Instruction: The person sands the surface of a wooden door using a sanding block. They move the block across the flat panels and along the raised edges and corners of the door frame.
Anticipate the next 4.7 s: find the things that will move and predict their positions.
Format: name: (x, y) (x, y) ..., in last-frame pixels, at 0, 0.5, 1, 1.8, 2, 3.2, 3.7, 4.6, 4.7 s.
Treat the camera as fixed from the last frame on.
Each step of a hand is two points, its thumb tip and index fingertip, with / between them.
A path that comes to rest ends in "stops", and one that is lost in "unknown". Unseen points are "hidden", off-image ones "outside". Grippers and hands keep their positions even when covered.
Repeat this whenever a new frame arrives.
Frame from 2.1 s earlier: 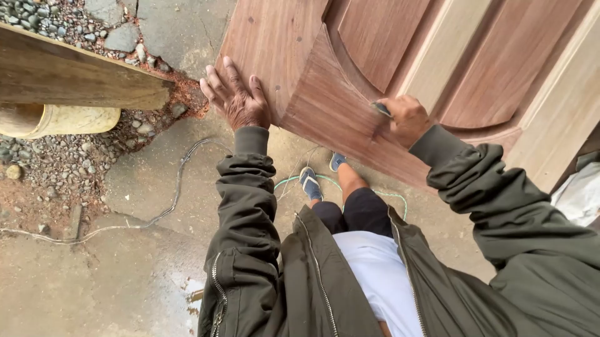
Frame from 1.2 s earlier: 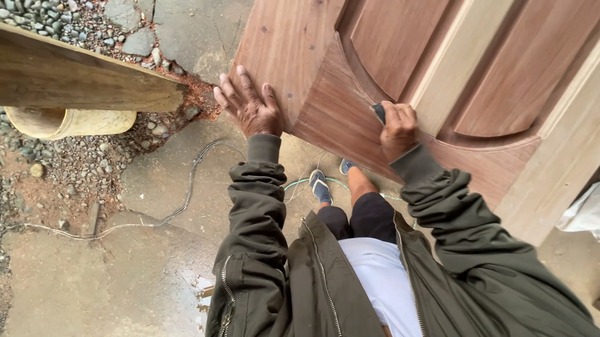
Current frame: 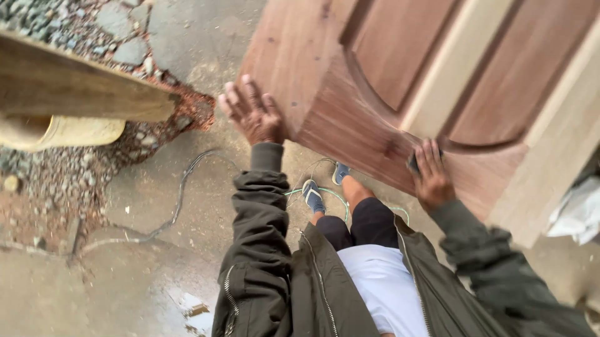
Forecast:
small dark sanding block: (420, 161) (493, 176) (499, 148) (507, 198) (504, 202) (535, 200) (585, 87) (529, 212) (534, 202)
left hand: (267, 93)/(245, 75) (337, 117)/(331, 91) (418, 151)/(406, 118) (466, 148)/(469, 137) (477, 142)/(475, 136) (515, 133)/(518, 128) (369, 149)/(365, 153) (481, 196)/(466, 183) (463, 192)/(440, 185)
right hand: (407, 167)/(417, 150) (477, 179)/(492, 166) (490, 150)/(494, 141) (502, 208)/(508, 191) (503, 211)/(503, 195) (526, 212)/(536, 191) (572, 94)/(584, 76) (528, 220)/(524, 203) (536, 209)/(529, 196)

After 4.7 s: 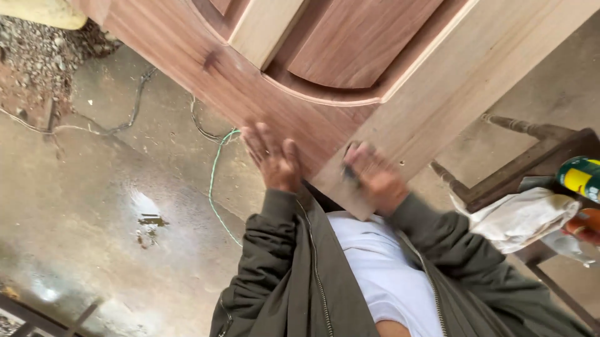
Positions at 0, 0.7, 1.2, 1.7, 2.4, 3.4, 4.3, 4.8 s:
small dark sanding block: (353, 165) (429, 105) (364, 216) (369, 213) (395, 151) (466, 54) outside outside
left hand: (292, 136)/(262, 120) (297, 174)/(295, 164) (319, 190)/(329, 177) (333, 198)/(338, 189) (332, 193)/(327, 187) (355, 165)/(326, 183) (483, 43)/(427, 38) (483, 40)/(427, 35)
right hand: (360, 175)/(345, 155) (423, 130)/(416, 105) (378, 216)/(357, 209) (379, 219)/(362, 210) (415, 154)/(394, 142) (482, 57)/(469, 34) outside outside

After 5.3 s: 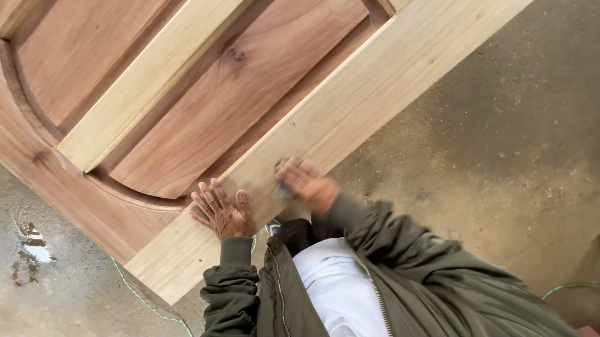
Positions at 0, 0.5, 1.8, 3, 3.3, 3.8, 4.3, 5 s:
small dark sanding block: (286, 177) (321, 157) (254, 151) (212, 188) (216, 188) (204, 195) (310, 106) (333, 84)
left hand: (243, 194)/(214, 180) (271, 185)/(238, 170) (215, 213)/(182, 207) (186, 231)/(155, 241) (188, 232)/(157, 242) (189, 229)/(157, 238) (181, 233)/(153, 241) (176, 234)/(153, 242)
right hand: (295, 187)/(282, 168) (325, 165)/(326, 138) (251, 152)/(241, 142) (212, 191)/(204, 190) (222, 186)/(213, 190) (214, 191)/(198, 194) (311, 103)/(299, 103) (344, 75)/(328, 72)

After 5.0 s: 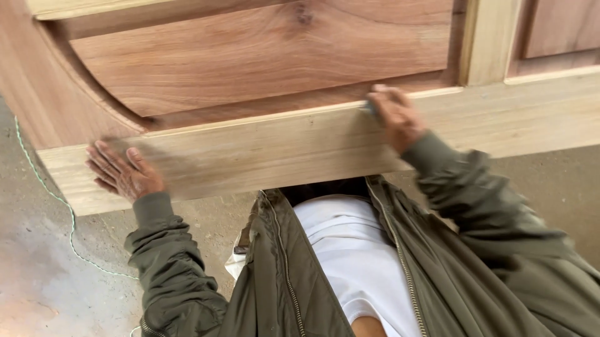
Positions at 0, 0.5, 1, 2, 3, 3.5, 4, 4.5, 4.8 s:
small dark sanding block: (375, 107) (369, 104) (350, 103) (351, 93) (218, 123) (253, 107) (178, 119) (260, 95) (123, 101)
left hand: (128, 151)/(94, 144) (167, 129)/(129, 127) (282, 133)/(267, 110) (177, 143)/(152, 129) (178, 142)/(143, 130) (110, 138)/(72, 132) (104, 134)/(64, 129) (107, 135)/(65, 129) (97, 133)/(59, 127)
right hand: (389, 106)/(379, 94) (386, 106)/(376, 93) (352, 110)/(346, 90) (352, 95)/(355, 87) (217, 113)/(218, 116) (256, 102)/(244, 102) (188, 128)/(163, 114) (259, 106)/(245, 90) (135, 116)/(111, 104)

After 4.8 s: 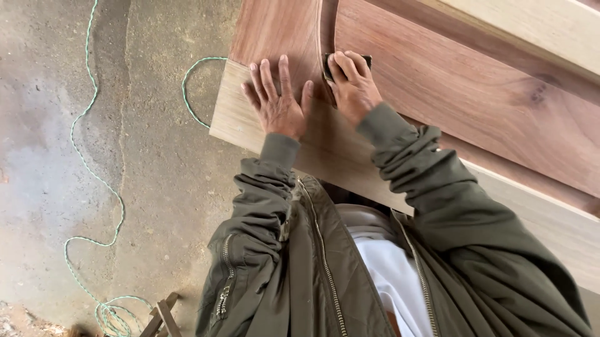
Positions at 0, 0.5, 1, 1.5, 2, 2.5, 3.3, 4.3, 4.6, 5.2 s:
small dark sanding block: (345, 66) (374, 68) (410, 62) (429, 60) (422, 43) (380, 3) outside outside (401, 7) (499, 50)
left hand: (307, 79)/(280, 54) (288, 43)/(251, 17) (287, 42)/(249, 17) (288, 42)/(250, 16) (287, 43)/(249, 15) (288, 40)/(249, 9) (288, 40)/(249, 12) (290, 39)/(253, 9) (290, 40)/(251, 7) (290, 32)/(254, 1)
right hand: (339, 83)/(334, 62) (377, 88)/(362, 70) (405, 81)/(390, 64) (418, 79)/(408, 57) (410, 61)/(405, 35) (366, 22)/outside (334, 14)/outside outside (403, 29)/outside (488, 63)/(497, 43)

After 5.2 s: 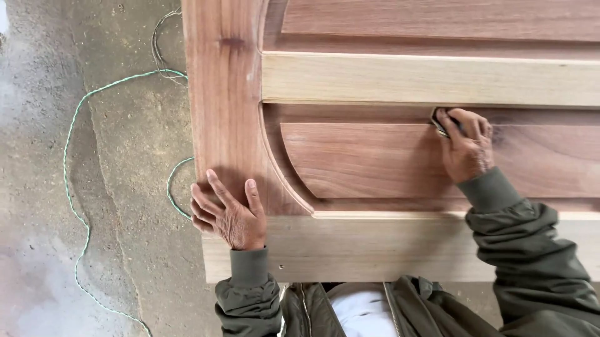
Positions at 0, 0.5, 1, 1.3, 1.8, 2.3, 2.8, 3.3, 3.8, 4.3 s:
small dark sanding block: (445, 122) (406, 124) (497, 130) (574, 130) (461, 118) (360, 127) (534, 118) outside outside outside
left hand: (250, 183)/(207, 174) (263, 184)/(215, 173) (329, 170)/(297, 161) (441, 139)/(427, 121) (339, 156)/(320, 149) (302, 197)/(286, 190) (412, 132)/(379, 113) (461, 136)/(424, 109) (561, 158)/(558, 121) outside
right hand: (440, 135)/(440, 117) (413, 133)/(401, 117) (508, 134)/(502, 125) (570, 132)/(562, 129) (456, 119)/(459, 119) (370, 125)/(365, 123) (555, 117)/(570, 116) outside outside outside

